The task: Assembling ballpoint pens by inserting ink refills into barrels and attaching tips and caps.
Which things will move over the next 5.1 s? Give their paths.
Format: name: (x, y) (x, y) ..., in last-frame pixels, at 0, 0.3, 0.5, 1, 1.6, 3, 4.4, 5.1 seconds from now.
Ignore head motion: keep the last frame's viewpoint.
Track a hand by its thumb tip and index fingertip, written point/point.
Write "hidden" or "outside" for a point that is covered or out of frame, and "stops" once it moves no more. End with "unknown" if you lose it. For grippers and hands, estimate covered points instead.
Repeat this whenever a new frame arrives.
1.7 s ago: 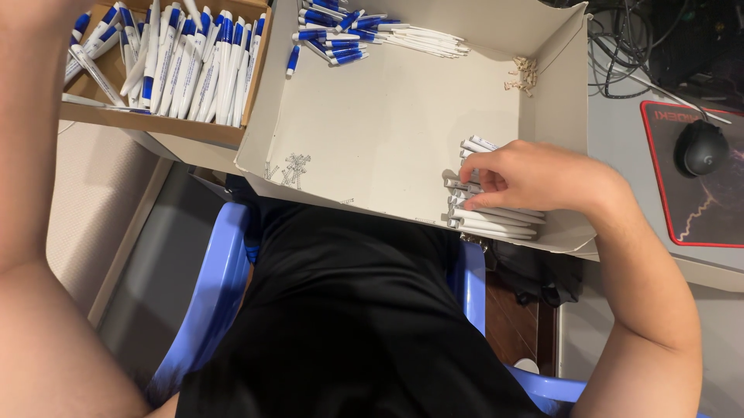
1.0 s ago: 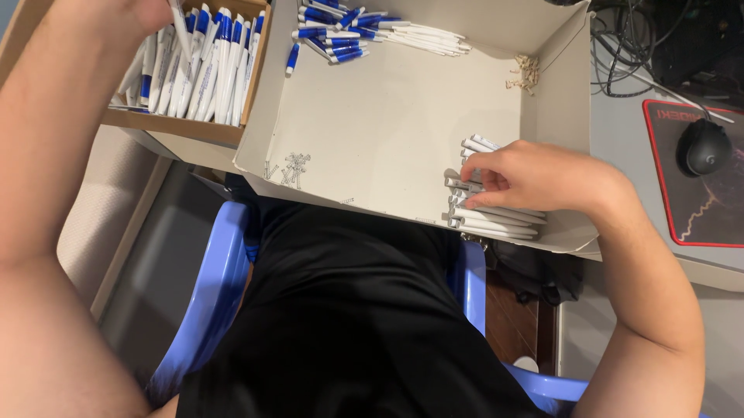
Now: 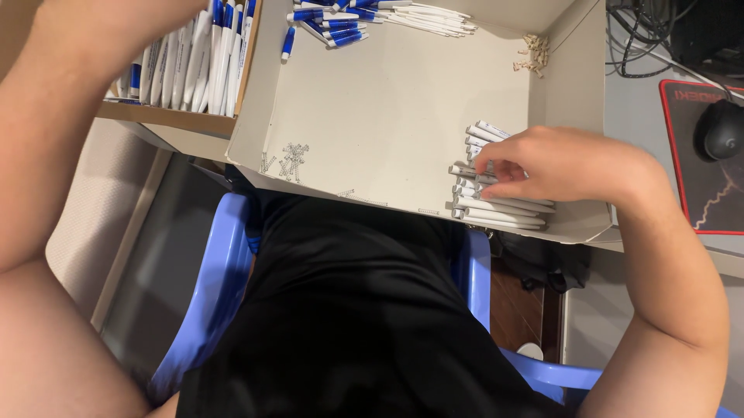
small metal spring: hidden hidden hidden hidden hidden (414, 91) (415, 128) (419, 128)
right hand: (486, 196)/(487, 184) (490, 176)/(492, 168) (493, 144)/(498, 138) (485, 133)/(493, 133) (467, 52)/(463, 38) (505, 43)/(526, 69) (438, 131)/(443, 126) (436, 125)/(427, 123)

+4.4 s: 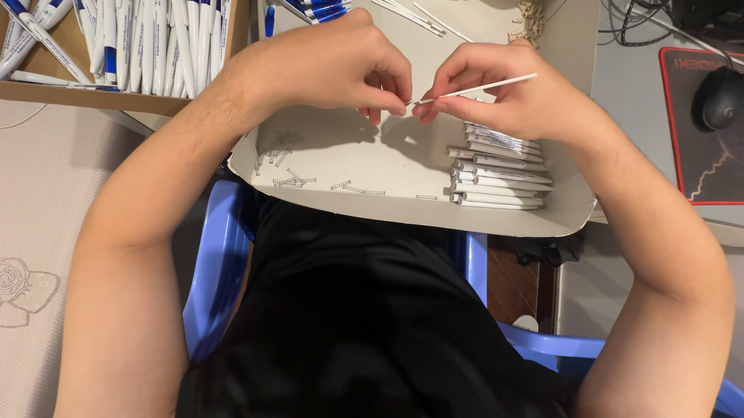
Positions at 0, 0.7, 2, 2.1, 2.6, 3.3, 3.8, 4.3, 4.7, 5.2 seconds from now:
small metal spring: (409, 104) (414, 104) (410, 92) (402, 88) (403, 84) (395, 78) (391, 97) (403, 41) (409, 31) (417, 23)
thin white ink refill: (479, 88) (471, 92) (460, 94) (456, 92) (446, 97) (403, 98) (400, 108) (420, 65) (418, 62) (390, 65)
white printed pen barrel: (506, 117) (506, 117) (506, 117) (506, 117) (506, 117) (506, 117) (502, 112) (481, 73) (476, 70) (481, 57)
left hand: (398, 108)/(399, 120) (404, 105)/(402, 118) (405, 93)/(406, 102) (405, 99)/(409, 95) (406, 94)/(406, 99) (390, 87)/(390, 97) (389, 100)/(388, 112) (410, 56)/(408, 55) (409, 49)/(413, 53) (410, 48)/(435, 17)
right hand: (434, 107)/(439, 101) (431, 100)/(422, 98) (434, 87)/(438, 108) (436, 89)/(438, 108) (432, 97)/(436, 104) (479, 83)/(476, 87) (500, 99)/(496, 105) (476, 78)/(475, 65) (475, 79)/(468, 65) (474, 56)/(468, 45)

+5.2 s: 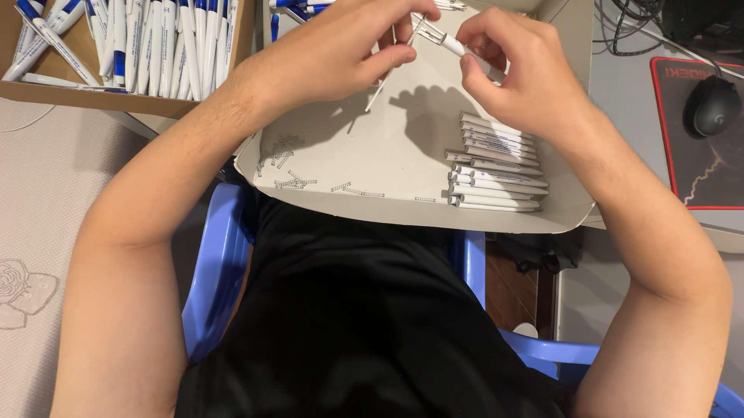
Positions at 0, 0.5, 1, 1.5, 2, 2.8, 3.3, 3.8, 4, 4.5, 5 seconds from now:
small metal spring: (416, 29) (424, 46) (422, 57) hidden hidden hidden hidden hidden hidden hidden hidden
thin white ink refill: (391, 69) (384, 53) (382, 48) (429, 22) hidden hidden hidden hidden hidden hidden hidden
white printed pen barrel: (478, 62) (477, 61) (465, 76) (451, 74) (444, 82) (415, 116) (410, 125) stops
small beige plastic pen part: hidden hidden hidden hidden hidden hidden hidden hidden hidden (473, 51) (431, 92)
left hand: (409, 53)/(433, 23) (417, 52)/(413, 67) (417, 62)/(425, 61) (426, 61)/(421, 36) (411, 39)/(410, 29) (419, 106)/(419, 106) (422, 108)/(424, 100) (418, 109)/(415, 111) (418, 106)/(418, 102) (419, 108)/(411, 83) (418, 110)/(404, 85)
right hand: (471, 61)/(466, 51) (470, 63)/(462, 53) (453, 76)/(446, 63) (452, 78)/(452, 66) (444, 81)/(452, 75) (494, 54)/(490, 49) (512, 44)/(519, 46) (513, 46)/(522, 45) (514, 23)/(527, 34) (471, 60)/(469, 59) (438, 94)/(436, 93)

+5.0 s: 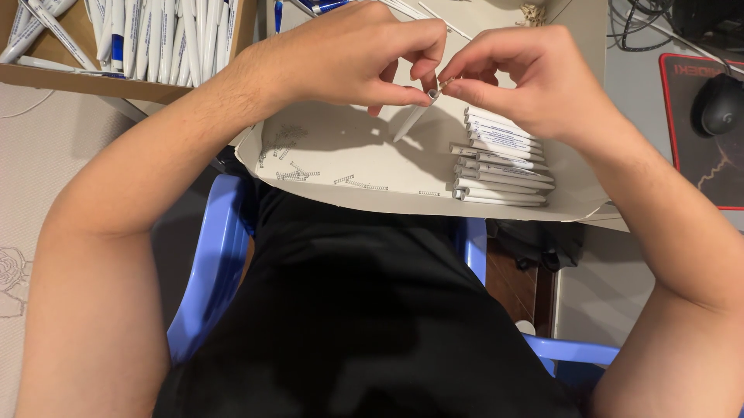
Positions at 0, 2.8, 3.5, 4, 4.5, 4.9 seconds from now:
blue pen cap with white clip: hidden (434, 56) (437, 83) (432, 95) stops
left hand: (426, 103)/(413, 77) (436, 38)/(437, 41) (429, 60)/(429, 75) (391, 63)/(419, 81) (398, 83)/(444, 91) (393, 81)/(424, 97)
right hand: (447, 87)/(446, 86) (430, 107)/(425, 94) (429, 111)/(426, 100) (425, 121)/(419, 114) (425, 121)/(421, 114) (423, 124)/(415, 124)

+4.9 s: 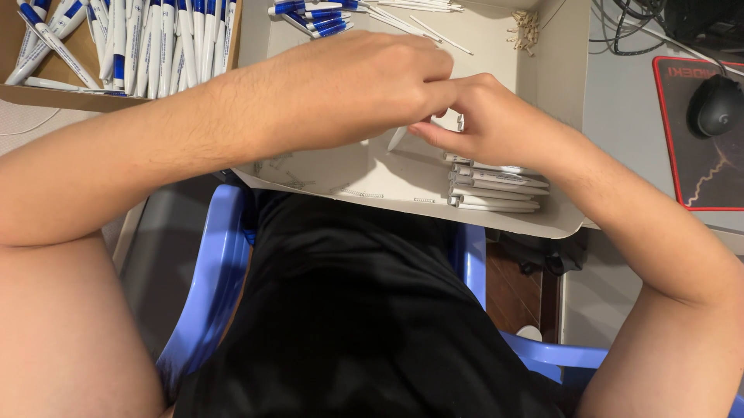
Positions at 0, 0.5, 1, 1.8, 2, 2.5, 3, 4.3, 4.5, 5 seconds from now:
white printed pen barrel: (401, 131) (405, 126) (450, 92) (459, 97) (455, 108) (458, 105) (453, 110) stops
blue pen cap with white clip: (417, 97) (416, 94) (403, 87) (401, 97) (401, 101) (405, 96) (402, 101) (401, 106) stops
left hand: (382, 89)/(413, 103) (398, 88)/(399, 97) (418, 103)/(415, 81) (415, 119)/(402, 109) (414, 113)/(408, 106) (417, 106)/(394, 113) (416, 112)/(404, 111) (413, 120)/(407, 112) (415, 116)/(397, 119) (415, 126)/(400, 117)
right hand: (414, 130)/(407, 130) (418, 123)/(413, 125) (430, 94)/(428, 89) (472, 104)/(467, 99) (470, 110)/(466, 119) (464, 116)/(465, 108) (471, 106)/(463, 126) (461, 121)/(458, 140) (468, 116)/(473, 149) (459, 123)/(457, 138)

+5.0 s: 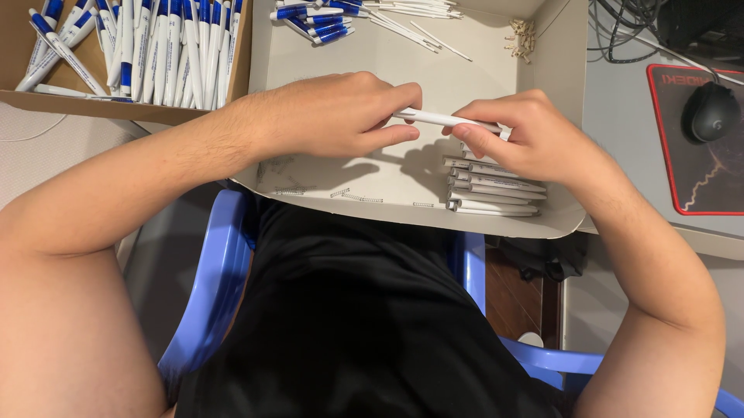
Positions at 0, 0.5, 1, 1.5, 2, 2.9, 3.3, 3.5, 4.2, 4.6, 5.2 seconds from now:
blue pen cap with white clip: (400, 114) (401, 115) (402, 115) (402, 117) (402, 118) (401, 120) (400, 120) (400, 120) (400, 119) (389, 94) hidden
left hand: (414, 131)/(400, 123) (413, 119)/(399, 126) (411, 127)/(399, 125) (414, 136)/(403, 123) (414, 125)/(391, 132) (409, 126)/(401, 132) (408, 120)/(401, 132) (411, 130)/(401, 132) (408, 128)/(402, 127) (414, 111)/(412, 99) (330, 51)/(323, 38)
right hand: (456, 128)/(455, 143) (456, 137)/(450, 134) (461, 127)/(457, 149) (458, 133)/(447, 151) (454, 136)/(448, 138) (455, 129)/(459, 158) (455, 135)/(446, 143) (457, 128)/(454, 152) (459, 127)/(455, 151) (461, 126)/(449, 155) (459, 150)/(457, 164)

